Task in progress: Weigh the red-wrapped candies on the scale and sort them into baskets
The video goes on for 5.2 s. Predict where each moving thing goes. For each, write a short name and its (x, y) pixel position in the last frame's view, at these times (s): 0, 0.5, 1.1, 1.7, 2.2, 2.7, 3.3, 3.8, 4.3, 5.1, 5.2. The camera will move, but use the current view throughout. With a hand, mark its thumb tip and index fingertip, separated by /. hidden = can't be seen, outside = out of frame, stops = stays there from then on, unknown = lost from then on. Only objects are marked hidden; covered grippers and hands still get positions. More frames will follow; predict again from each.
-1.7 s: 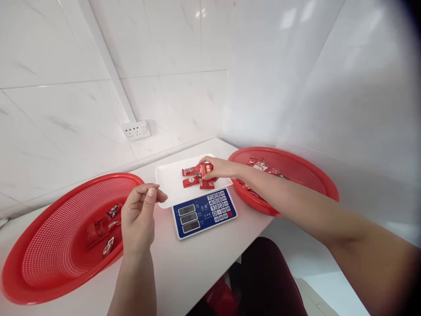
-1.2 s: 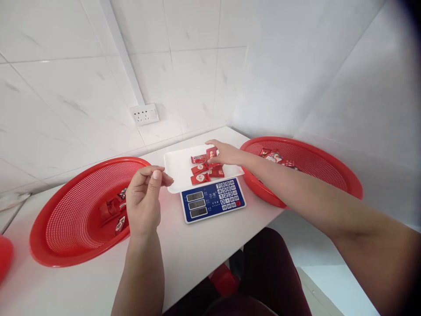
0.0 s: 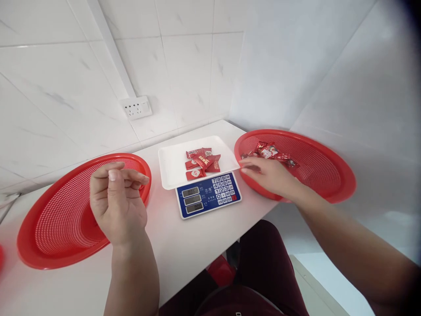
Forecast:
square red candy: (213, 164) (211, 166) (225, 157) (275, 168) hidden hidden hidden hidden hidden hidden hidden
red and white patterned candy: hidden hidden hidden hidden (264, 165) (231, 145) (226, 159) stops
left hand: (116, 170)/(124, 167) (116, 171)/(123, 168) (126, 171)/(132, 168) unknown
right hand: (244, 169)/(237, 164) (210, 165)/(205, 160) (229, 155)/(221, 154) (284, 172)/(279, 168) (269, 172)/(264, 167) (232, 153)/(233, 147) (254, 179)/(249, 168) (255, 179)/(250, 171) stops

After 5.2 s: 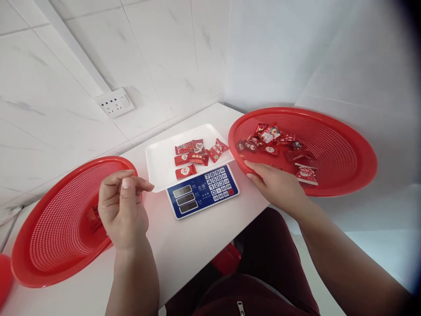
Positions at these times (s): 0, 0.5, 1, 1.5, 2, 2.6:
left hand: (129, 179)/(131, 175) (152, 172)/(153, 170) (153, 216)/(153, 214) (158, 228)/(160, 225) (167, 224)/(168, 220) (167, 214)/(169, 211)
right hand: (251, 174)/(245, 163) (253, 175)/(246, 165) (251, 175)/(249, 165) (255, 174)/(254, 162) (256, 174)/(254, 162) (221, 166)/(215, 154)

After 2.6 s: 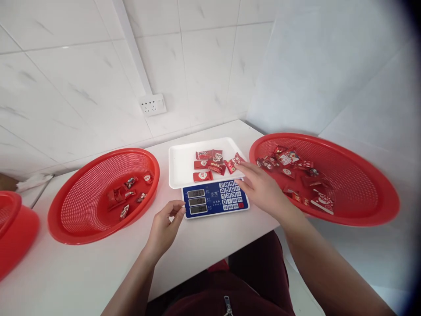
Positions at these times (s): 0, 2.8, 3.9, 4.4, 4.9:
red candy with yellow lettering: (217, 168) (217, 168) (216, 167) (215, 167) (209, 164)
red and white patterned candy: (234, 163) (228, 163) hidden (142, 189) (142, 189)
left hand: (184, 208)/(185, 206) (48, 192)/(71, 176) (149, 169)/(150, 163) (204, 175)/(200, 175) (211, 176)/(208, 168)
right hand: (240, 177)/(235, 165) (230, 170)/(224, 155) (220, 173)/(216, 164) (218, 171)/(213, 161) (213, 171)/(209, 157)

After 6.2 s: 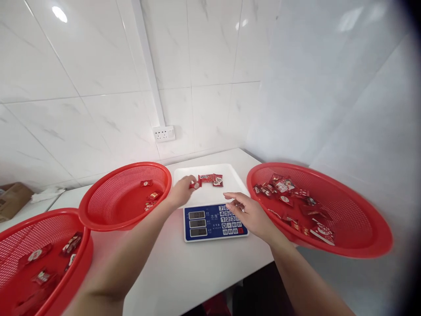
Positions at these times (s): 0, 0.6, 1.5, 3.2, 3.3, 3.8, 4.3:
red candy with white emblem: (194, 185) (133, 203) (133, 203) hidden hidden hidden hidden
long red candy with white print: (206, 178) (209, 178) (202, 207) hidden hidden hidden hidden
small red candy with cartoon face: (218, 180) (216, 180) (208, 200) hidden hidden hidden hidden
left hand: (194, 186)/(194, 183) (211, 183)/(210, 175) (201, 194)/(208, 196) unknown
right hand: (228, 204)/(223, 197) (214, 185)/(213, 172) (207, 193)/(204, 195) (289, 219)/(279, 203) (298, 211)/(290, 196) (307, 216)/(293, 202) (328, 201)/(314, 192)

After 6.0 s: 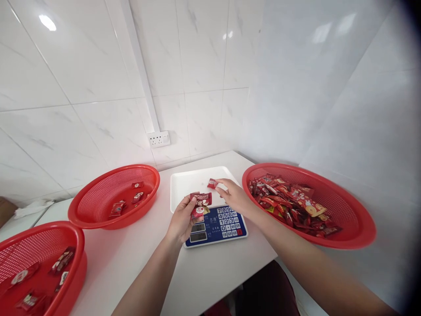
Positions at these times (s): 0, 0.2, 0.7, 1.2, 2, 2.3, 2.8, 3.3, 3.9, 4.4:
red candy with white label: (203, 199) (200, 197) (194, 186) stops
red and gold candy: (201, 212) (205, 211) (195, 196) (206, 199) stops
orange-red candy: hidden hidden hidden hidden hidden hidden hidden (264, 175) (230, 193) (230, 193)
narrow red candy: hidden hidden hidden hidden hidden hidden hidden (273, 174) (250, 180) (299, 211)
left hand: (199, 196)/(200, 194) (204, 198)/(204, 193) (196, 194)/(194, 183) (210, 202)/(213, 196) (208, 222)/(207, 215) (206, 223)/(205, 216) (211, 223)/(211, 217) (208, 231)/(212, 225) (197, 242)/(202, 241) (205, 270)/(210, 271)
right hand: (215, 189)/(213, 183) (210, 196)/(207, 193) (235, 193)/(229, 186) (263, 203)/(256, 196) unknown

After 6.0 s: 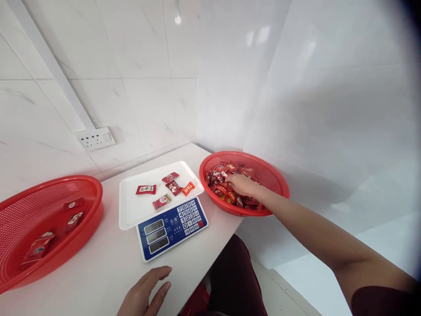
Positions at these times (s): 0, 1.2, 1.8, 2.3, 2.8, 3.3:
red perforated plastic basket: (46, 226) (46, 226) (46, 226) (46, 226) (38, 240) (28, 257)
orange-red candy: (188, 188) (185, 193) (182, 194) (178, 195) stops
left hand: (166, 282)/(170, 272) (107, 271)/(109, 255) (104, 261)/(102, 244) (53, 262)/(51, 252) unknown
right hand: (231, 183)/(225, 184) (180, 197)/(178, 187) (157, 189)/(157, 182) (196, 216)/(190, 207) (212, 225)/(207, 222) (211, 233)/(206, 231)

